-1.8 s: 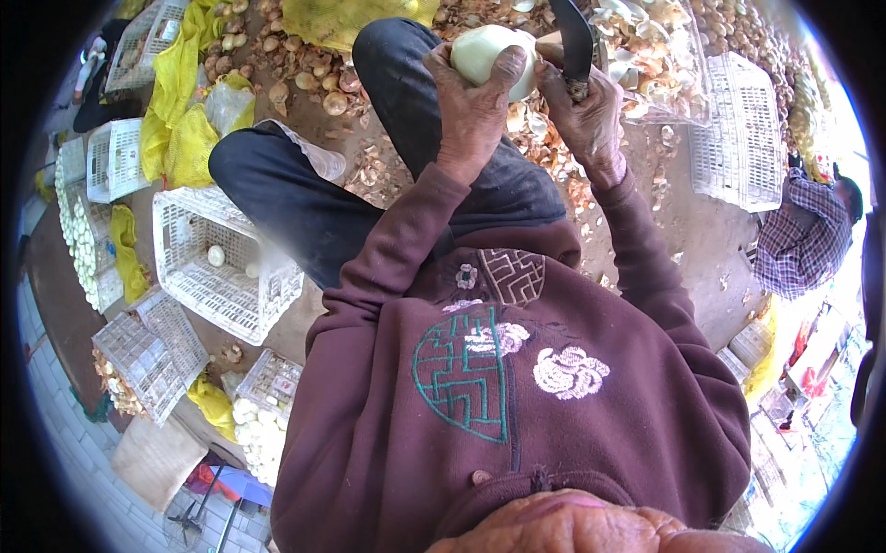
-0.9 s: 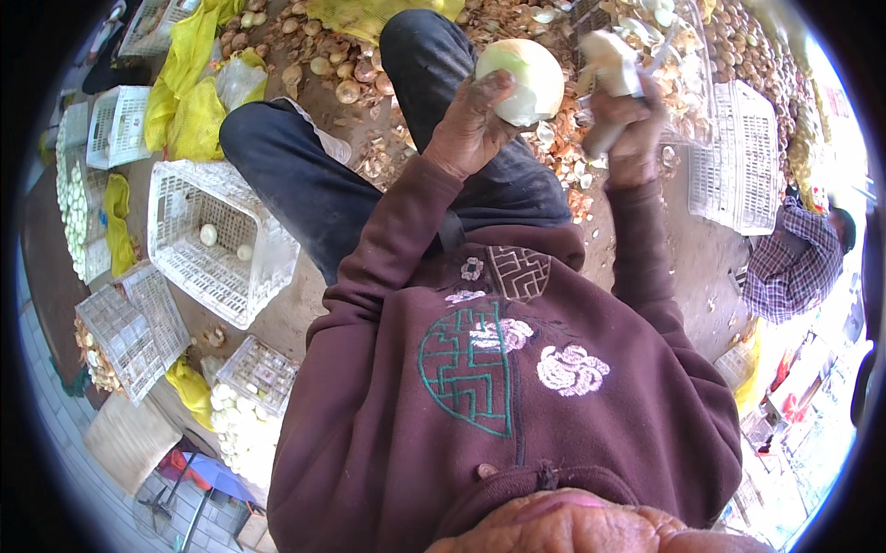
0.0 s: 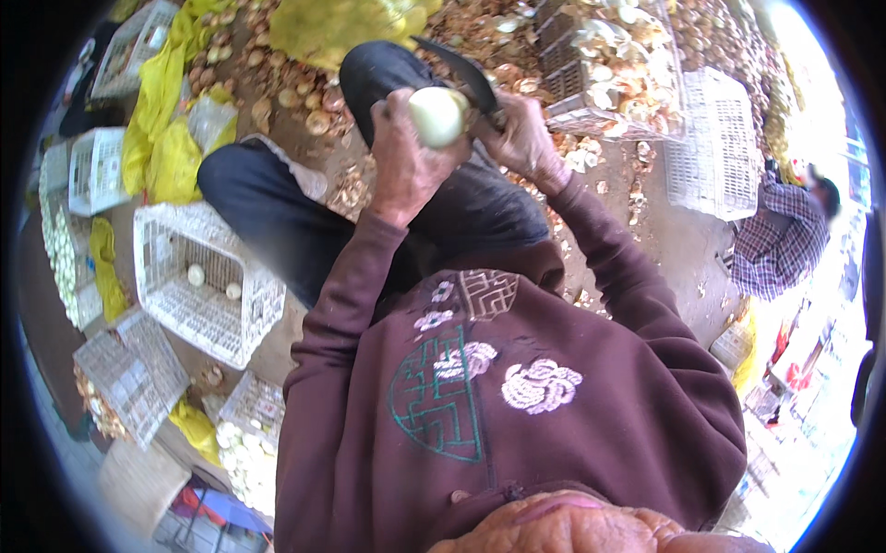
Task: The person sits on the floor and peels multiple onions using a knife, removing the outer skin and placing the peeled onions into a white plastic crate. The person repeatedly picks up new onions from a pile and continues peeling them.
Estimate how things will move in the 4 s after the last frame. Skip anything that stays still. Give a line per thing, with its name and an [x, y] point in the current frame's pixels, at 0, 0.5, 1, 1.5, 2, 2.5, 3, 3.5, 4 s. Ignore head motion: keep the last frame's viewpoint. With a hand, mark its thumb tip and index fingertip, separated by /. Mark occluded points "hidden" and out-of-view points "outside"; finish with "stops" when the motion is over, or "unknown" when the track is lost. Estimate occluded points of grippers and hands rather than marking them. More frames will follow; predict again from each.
curved dark knife: [475, 83] [570, 59] [644, 44] outside [353, 11] [371, 22] [463, 24] [502, 105] [460, 143]
large peeled white onion: [435, 118] [408, 110] [200, 297] [210, 290] [220, 283] [230, 275] stops
oval yellow onion: [318, 122] [318, 122] [318, 122] [318, 122] [330, 126] [283, 67] [365, 84] [352, 104] [325, 133]
left hand: [463, 132]/[423, 97] [382, 129]/[393, 94] [194, 295]/[195, 298] [270, 100]/[265, 101] [347, 129]/[323, 121] [266, 95]/[285, 68] [331, 62]/[382, 54] [314, 100]/[371, 71] [297, 132]/[341, 106]
right hand: [468, 121]/[465, 94] [541, 93]/[539, 84] [625, 50]/[616, 50] [346, 24]/[344, 34] [340, 51]/[356, 60] [357, 60]/[362, 57] [426, 48]/[424, 61] [478, 156]/[482, 104] [457, 207]/[454, 171]

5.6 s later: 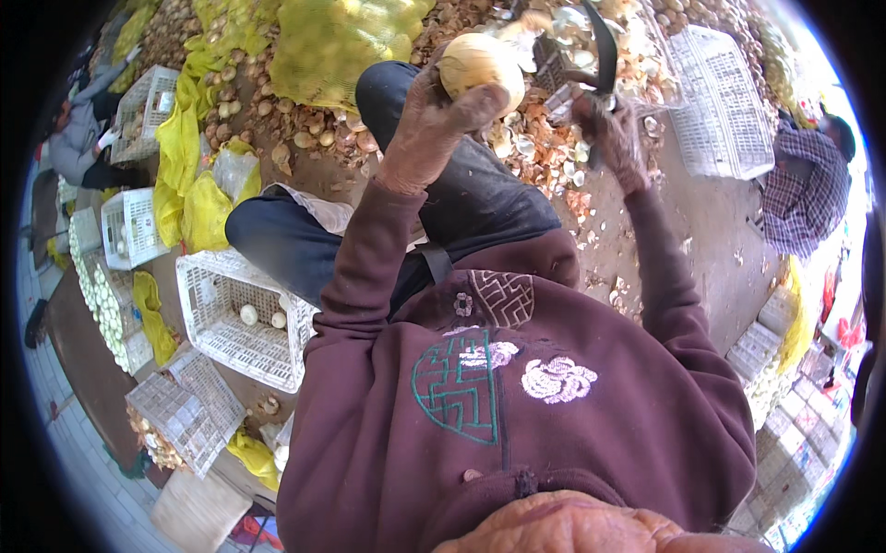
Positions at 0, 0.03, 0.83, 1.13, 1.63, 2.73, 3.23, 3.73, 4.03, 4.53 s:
curved dark knife: [605, 62] [592, 64] [453, 130] [438, 156] [462, 161] [455, 138] [456, 143] [477, 90] [537, 101] [589, 21]
oval yellow onion: [480, 75] [476, 72] [356, 169] [339, 188] [345, 182] [367, 194] [378, 193] [405, 183] [420, 142] [453, 137]
left hand: [501, 95]/[492, 68] [505, 94]/[488, 62] [387, 192]/[338, 138] [368, 208]/[321, 157] [368, 214]/[331, 152] [323, 185]/[392, 165] [328, 183]/[403, 158] [374, 155]/[422, 156] [406, 134]/[440, 121] [482, 169]/[464, 95]
right hand: [583, 108]/[581, 85] [566, 108]/[562, 91] [473, 169]/[453, 141] [474, 166]/[446, 147] [475, 172]/[463, 163] [479, 111]/[440, 100] [472, 141]/[445, 127] [442, 169]/[434, 131] [461, 136]/[457, 109] [561, 46]/[565, 65]

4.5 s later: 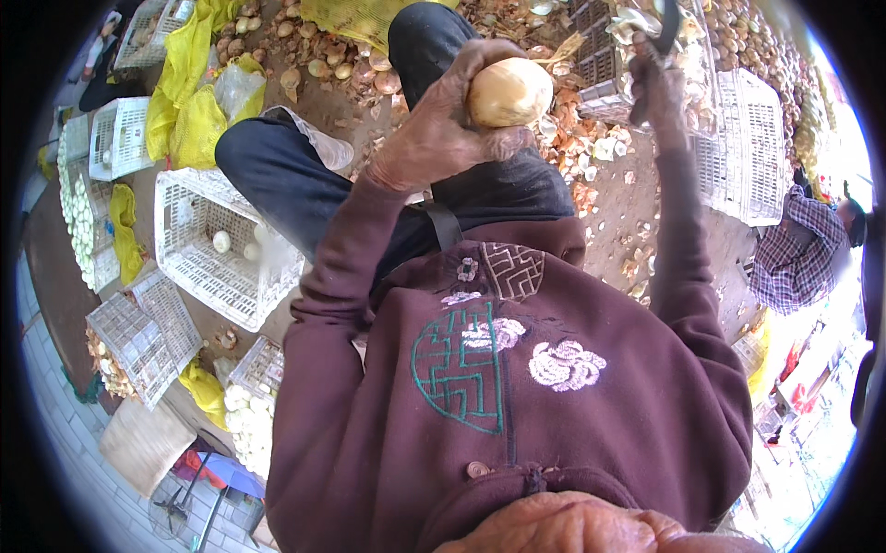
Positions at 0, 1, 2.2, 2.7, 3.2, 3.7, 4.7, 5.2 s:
curved dark knife: [667, 30] [583, 17] [509, 109] [484, 101] [495, 71] [537, 50] [548, 67] [604, 68]
oval yellow onion: [509, 94] [472, 124] [414, 91] [435, 103] [455, 103] [457, 100] [488, 110] [483, 107]
left hand: [531, 136]/[534, 54] [485, 156]/[487, 95] [421, 109]/[411, 78] [453, 119]/[433, 83] [467, 115]/[454, 82] [475, 115]/[455, 87] [510, 127]/[494, 91] [496, 115]/[489, 88]
right hand: [632, 43]/[627, 62] [545, 22]/[545, 40] [523, 145]/[506, 112] [493, 123]/[473, 84] [487, 117]/[488, 115] [490, 85]/[486, 77] [523, 99]/[521, 88] [529, 101]/[530, 91]

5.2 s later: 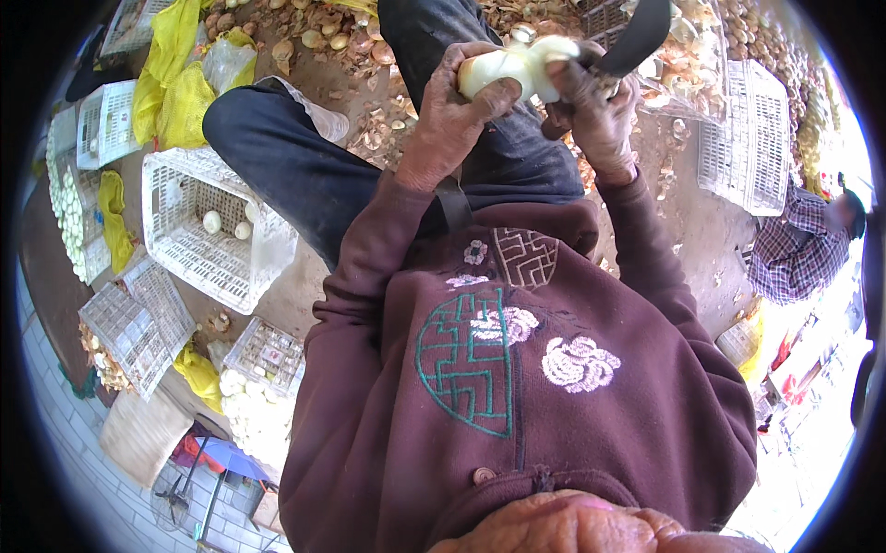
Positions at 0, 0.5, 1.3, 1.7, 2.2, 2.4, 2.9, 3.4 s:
curved dark knife: [631, 44] [643, 38] [664, 39] [673, 31] [779, 91] [755, 80] hidden outside
oval yellow onion: [497, 76] [499, 74] [524, 67] [531, 76] [401, 77] [260, 160] [219, 257] [219, 257]
left hand: [514, 85]/[505, 56] [521, 88]/[515, 42] [526, 70]/[536, 38] [476, 52]/[557, 58] [334, 79]/[407, 50] [230, 194]/[245, 158] [166, 205]/[164, 204] [386, 49]/[373, 30]
right hand: [550, 72]/[550, 61] [615, 73]/[589, 58] [625, 97]/[604, 71] [666, 110]/[653, 79] [770, 89]/[768, 85] [742, 67]/[736, 63] outside outside

